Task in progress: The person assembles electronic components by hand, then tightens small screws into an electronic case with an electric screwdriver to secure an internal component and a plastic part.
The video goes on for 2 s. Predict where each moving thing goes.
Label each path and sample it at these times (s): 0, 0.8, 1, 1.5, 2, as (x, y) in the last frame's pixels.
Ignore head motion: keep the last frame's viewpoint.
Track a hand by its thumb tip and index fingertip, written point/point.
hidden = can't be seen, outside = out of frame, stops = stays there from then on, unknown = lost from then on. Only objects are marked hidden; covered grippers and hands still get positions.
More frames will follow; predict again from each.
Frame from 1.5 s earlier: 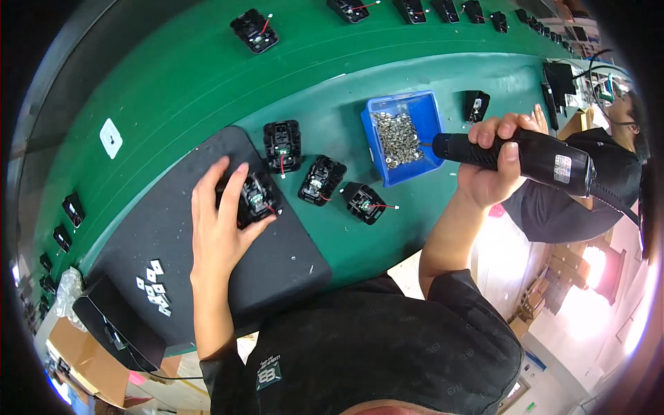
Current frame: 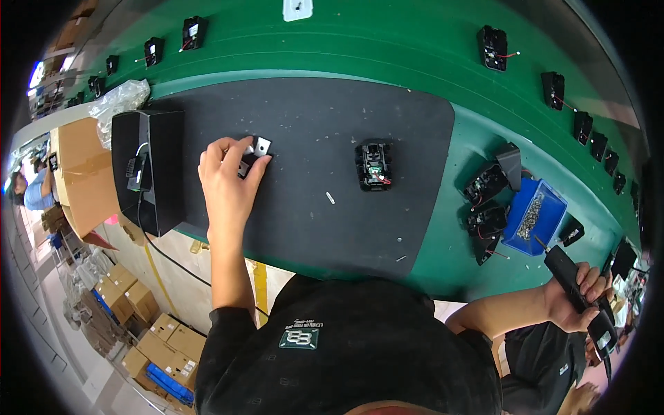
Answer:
black electric screwdriver: (579, 294) (570, 307) (568, 305) (573, 309) (586, 260)
small white plastic part: (249, 149) (382, 161) (388, 157) (398, 164) (401, 167)
left hand: (260, 158)/(249, 142) (364, 169)/(359, 160) (367, 159)/(362, 143) (358, 156)/(368, 136) (353, 161)/(367, 132)
right hand: (592, 317)/(608, 292) (578, 339)/(602, 310) (576, 341)/(602, 309) (575, 343)/(606, 320) (584, 237)/(602, 237)

